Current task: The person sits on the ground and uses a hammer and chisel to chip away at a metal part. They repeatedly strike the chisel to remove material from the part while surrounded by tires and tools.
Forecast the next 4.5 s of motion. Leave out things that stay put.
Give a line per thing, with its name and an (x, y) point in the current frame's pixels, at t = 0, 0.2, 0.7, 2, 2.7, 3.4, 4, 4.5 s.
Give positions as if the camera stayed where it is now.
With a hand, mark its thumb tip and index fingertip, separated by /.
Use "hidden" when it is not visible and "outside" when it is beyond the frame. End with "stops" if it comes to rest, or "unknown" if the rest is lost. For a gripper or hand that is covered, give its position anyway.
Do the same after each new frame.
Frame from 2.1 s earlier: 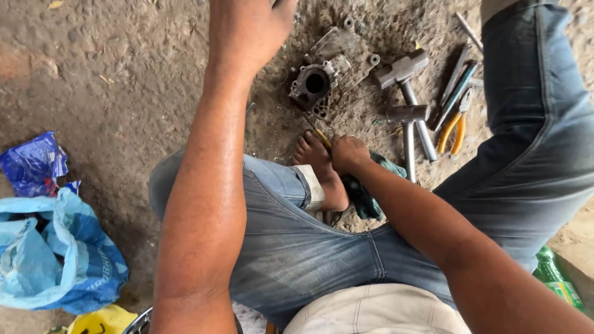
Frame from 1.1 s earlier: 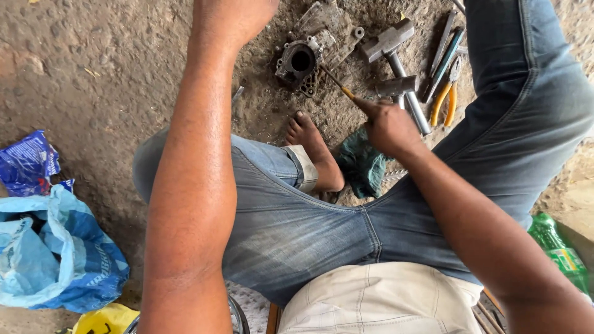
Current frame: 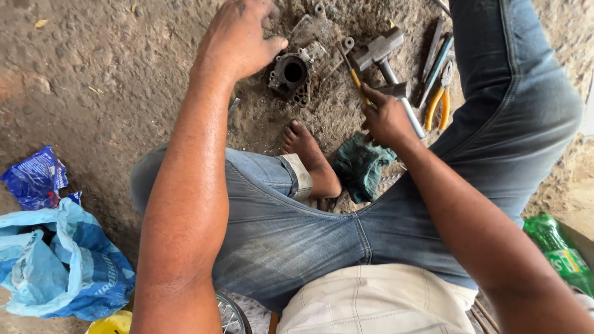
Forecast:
yellow screwdriver with green handle: (357, 83) (351, 91) (354, 92) (344, 82) (345, 95) (340, 81) (328, 76) (335, 65)
left hand: (283, 46)/(272, 18) (284, 46)/(274, 20) (288, 45)/(278, 17) (289, 57)/(281, 27) (293, 59)/(284, 32) (290, 61)/(281, 36) (286, 54)/(275, 24) (284, 47)/(271, 19)
right hand: (364, 108)/(359, 90) (358, 115)/(359, 98) (355, 112)/(359, 93) (349, 108)/(349, 92) (347, 104)/(350, 79) (345, 105)/(345, 86) (340, 92)/(334, 77) (350, 81)/(341, 62)

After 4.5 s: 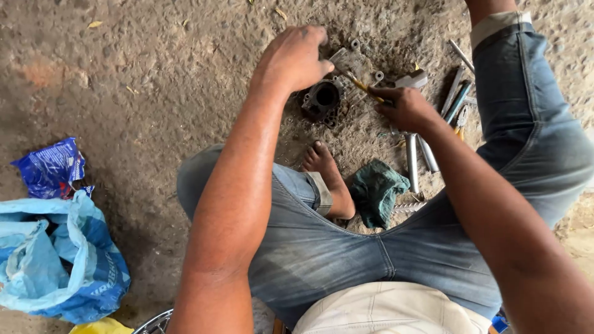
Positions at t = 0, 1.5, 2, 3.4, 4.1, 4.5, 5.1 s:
yellow screwdriver with green handle: (365, 89) (417, 57) (420, 53) (409, 61) (405, 62) (406, 74) (448, 116)
grimy metal engine casing: (340, 82) (340, 82) (329, 72) (335, 85) (344, 81) (348, 80) (349, 86)
left hand: (328, 65)/(320, 38) (339, 98)/(330, 72) (312, 118)/(308, 84) (321, 91)/(306, 74) (327, 112)/(317, 74) (322, 106)/(324, 74) (321, 85)/(321, 87)
right hand: (377, 106)/(370, 88) (407, 89)/(420, 60) (408, 85)/(420, 67) (404, 88)/(411, 72) (406, 92)/(411, 77) (416, 105)/(420, 86) (451, 164)/(458, 137)

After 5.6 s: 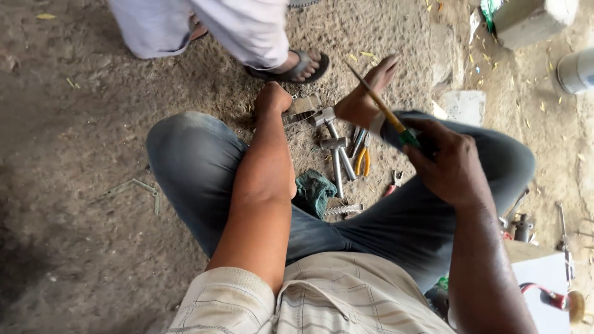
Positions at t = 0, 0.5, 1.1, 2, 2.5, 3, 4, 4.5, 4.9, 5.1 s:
yellow screwdriver with green handle: (382, 108) (353, 127) (355, 119) (353, 123) (342, 125) (339, 124) (330, 110) (330, 109) (329, 108) (333, 125)
grimy metal engine casing: (300, 108) (303, 107) (314, 88) (302, 105) (292, 91) (301, 91) stops
left hand: (283, 96)/(278, 92) (285, 92)/(277, 81) (284, 89)/(280, 68) (284, 79)/(310, 73) (275, 79)/(264, 77) (294, 77)/(288, 78) (292, 76)/(282, 72) (293, 76)/(282, 74) (294, 79)/(284, 76) (290, 79)/(284, 79)
right hand: (408, 148)/(412, 120) (372, 153)/(371, 133) (372, 140)/(373, 122) (373, 144)/(372, 131) (363, 147)/(357, 134) (360, 152)/(353, 137) (344, 137)/(339, 119) (345, 140)/(339, 125) (340, 132)/(337, 119) (348, 153)/(342, 137)

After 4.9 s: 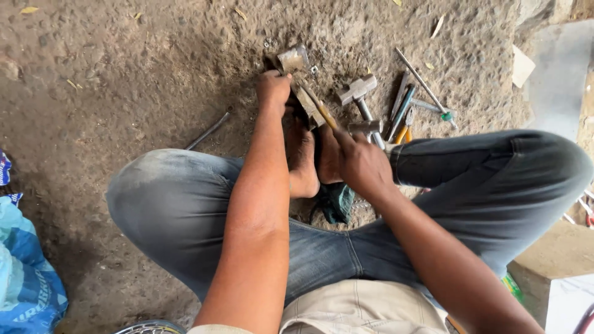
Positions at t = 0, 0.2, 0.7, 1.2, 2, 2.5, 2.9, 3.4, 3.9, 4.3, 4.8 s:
yellow screwdriver with green handle: (326, 115) (333, 135) (333, 131) (325, 124) (322, 120) (321, 122) (320, 119) (317, 117) (321, 118) (316, 116) (322, 121)
left hand: (290, 73)/(280, 70) (286, 74)/(281, 72) (285, 73)/(280, 75) (286, 74)/(280, 75) (286, 75)/(280, 76) (286, 74)/(282, 74) (285, 73)/(282, 74) (283, 73)/(282, 73) (282, 67)/(279, 70) (302, 91)/(273, 73) (298, 93)/(274, 73)
right hand: (341, 145)/(337, 127) (353, 170)/(345, 149) (350, 160)/(345, 144) (348, 155)/(343, 142) (345, 152)/(335, 133) (344, 152)/(336, 135) (343, 147)/(334, 131) (338, 147)/(333, 130) (341, 148)/(337, 138) (334, 145)/(332, 135) (331, 144)/(330, 136)

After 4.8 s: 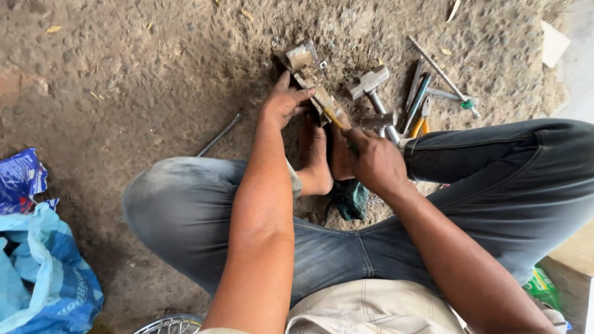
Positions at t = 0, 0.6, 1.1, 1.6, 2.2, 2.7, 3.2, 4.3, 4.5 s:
yellow screwdriver with green handle: (333, 118) (331, 113) (337, 117) (344, 125) (345, 131) (347, 123) (341, 116) (351, 132) (350, 135)
left hand: (310, 91)/(286, 72) (319, 88)/(293, 78) (300, 74)/(292, 72) (301, 76)/(294, 74) (300, 78)/(290, 75) (304, 77)/(293, 74) (302, 76)/(292, 74) (301, 78)/(299, 80) (301, 74)/(291, 72)
right hand: (344, 140)/(343, 132) (358, 145)/(347, 127) (359, 146)/(353, 131) (363, 158)/(360, 141) (363, 159)/(361, 149) (361, 150)/(355, 132) (358, 147)/(352, 132) (367, 158)/(364, 150) (364, 159)/(359, 150)

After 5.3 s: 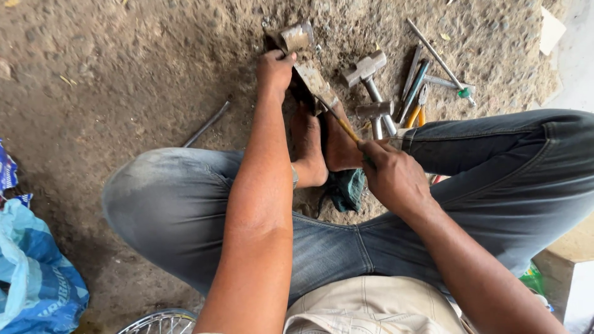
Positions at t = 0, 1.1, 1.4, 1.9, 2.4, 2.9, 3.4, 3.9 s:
yellow screwdriver with green handle: (346, 128) (339, 118) (335, 111) (340, 113) (344, 119) (344, 109) (345, 107) (351, 123)
right hand: (364, 158)/(363, 143) (363, 148)/(360, 139) (355, 143)/(352, 126) (358, 146)/(357, 132) (358, 147)/(357, 133) (360, 141)/(358, 128) (360, 142)/(361, 129) (364, 147)/(362, 138)

